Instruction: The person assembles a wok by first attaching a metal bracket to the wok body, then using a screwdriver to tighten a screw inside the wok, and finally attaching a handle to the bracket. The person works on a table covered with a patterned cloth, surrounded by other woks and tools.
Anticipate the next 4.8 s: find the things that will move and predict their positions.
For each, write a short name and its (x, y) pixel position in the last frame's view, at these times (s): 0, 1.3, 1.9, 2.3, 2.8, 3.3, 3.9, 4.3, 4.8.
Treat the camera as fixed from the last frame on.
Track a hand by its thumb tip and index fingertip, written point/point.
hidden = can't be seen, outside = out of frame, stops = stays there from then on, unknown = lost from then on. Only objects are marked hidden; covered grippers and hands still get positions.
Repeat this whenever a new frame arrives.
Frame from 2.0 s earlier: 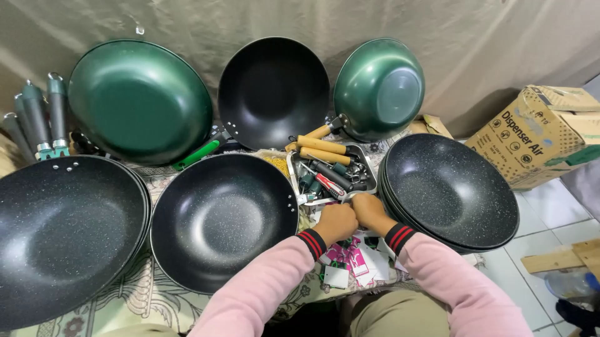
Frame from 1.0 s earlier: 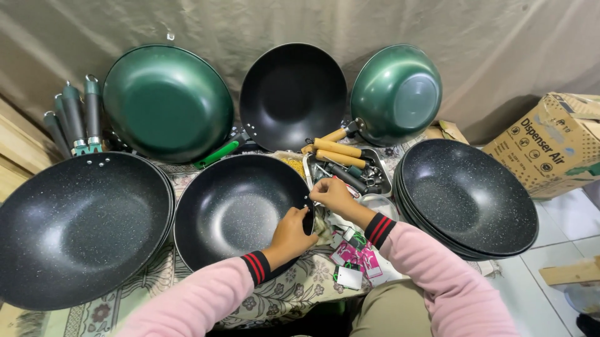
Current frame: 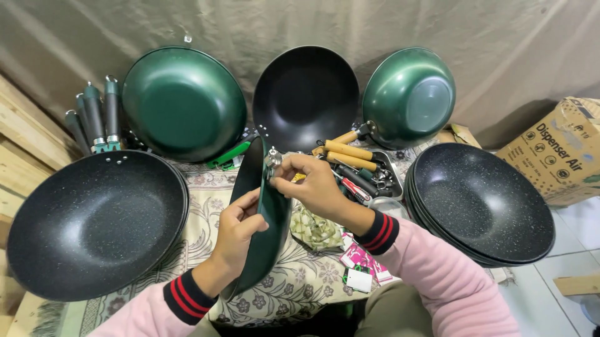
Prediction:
left hand: (265, 225)/(277, 189) (265, 236)/(276, 200) stops
right hand: (273, 180)/(279, 182) (274, 196)/(282, 198) (278, 198)/(278, 191) (274, 199)/(273, 189) (277, 198)/(273, 187) (278, 197)/(273, 188) (281, 198)/(283, 180) (280, 198)/(285, 178) (281, 200)/(283, 183)

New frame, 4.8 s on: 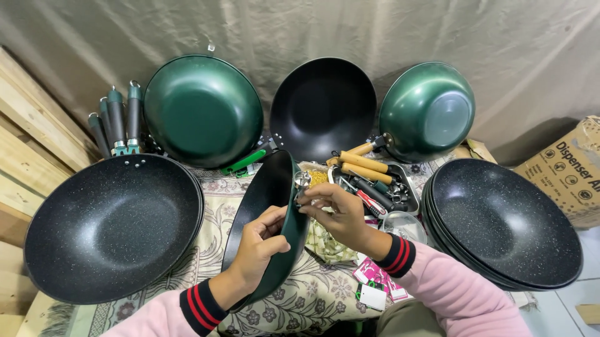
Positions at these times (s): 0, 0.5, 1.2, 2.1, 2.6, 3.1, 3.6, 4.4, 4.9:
left hand: (288, 246)/(301, 211) (291, 232)/(298, 200) (291, 232)/(301, 202) (291, 231)/(300, 198) (289, 229)/(298, 197) (289, 229)/(297, 197) (290, 229)/(298, 196) (289, 230)/(297, 198) (290, 233)/(300, 200)
right hand: (304, 210)/(308, 193) (304, 202)/(302, 195) (303, 203)/(303, 194) (301, 200)/(302, 195) (299, 199)/(298, 193) (298, 196)/(300, 193) (299, 199)/(300, 191) stops

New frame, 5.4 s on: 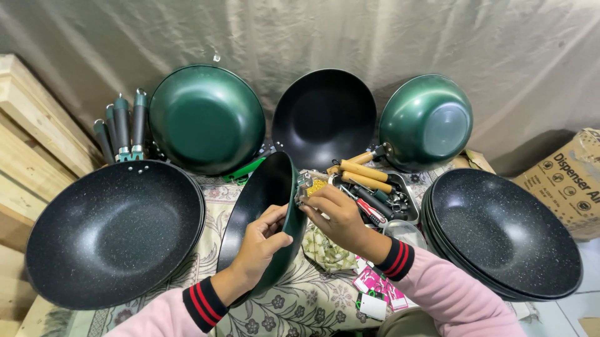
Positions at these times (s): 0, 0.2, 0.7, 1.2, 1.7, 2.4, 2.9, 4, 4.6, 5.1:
right hand: (302, 206)/(307, 205) (303, 206)/(306, 203) (302, 207)/(307, 205) (309, 208)/(300, 196) (311, 203)/(298, 193) (303, 207)/(301, 206) (303, 204)/(305, 205) (306, 207)/(310, 210) (303, 206)/(303, 203) (305, 208)/(303, 204)

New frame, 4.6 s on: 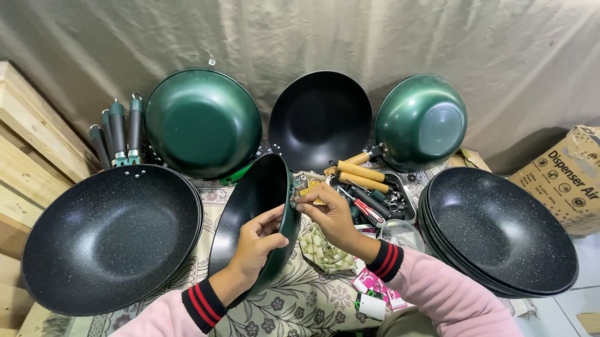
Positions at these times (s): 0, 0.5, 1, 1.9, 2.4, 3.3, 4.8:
green wok with black speckled interior and metal bracket: (255, 227) (254, 228) (253, 228) (254, 227) (256, 228) (271, 230) (279, 249)
left hand: (287, 242)/(291, 206) (288, 243)/(291, 207) (290, 243)/(294, 207) (289, 243)/(294, 207) (292, 245)/(298, 211) (300, 252)/(308, 215) (247, 244)/(242, 208)
right hand: (299, 206)/(298, 203) (300, 208)/(298, 204) (301, 207)/(301, 208) (301, 207)/(299, 202) (303, 209)/(310, 216) (328, 208)/(333, 204) (326, 207)/(322, 195)

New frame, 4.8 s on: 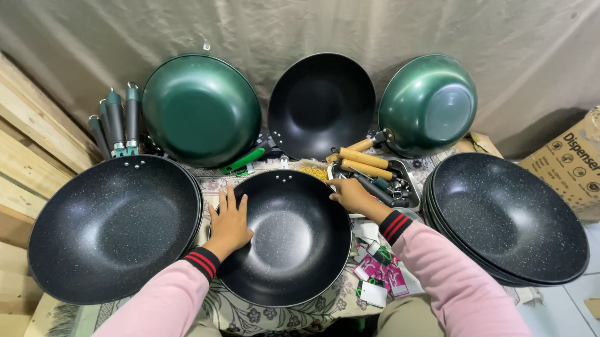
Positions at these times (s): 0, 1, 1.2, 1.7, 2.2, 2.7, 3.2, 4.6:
red-handled screwdriver: hidden (355, 188) (360, 188) (302, 199) (277, 218) stops
left hand: (250, 232)/(244, 197) (362, 218)/(353, 193) (362, 211)/(346, 188) (304, 217)/(295, 207) (287, 235)/(277, 218) (285, 235)/(278, 216) (284, 235)/(278, 217) (289, 241)/(279, 216)
right hand: (330, 195)/(326, 183) (365, 199)/(368, 193) (363, 197)/(372, 189) (300, 205)/(303, 200) (275, 225)/(277, 223) (272, 222)/(275, 222) (274, 222)/(275, 222) (268, 231)/(276, 229)

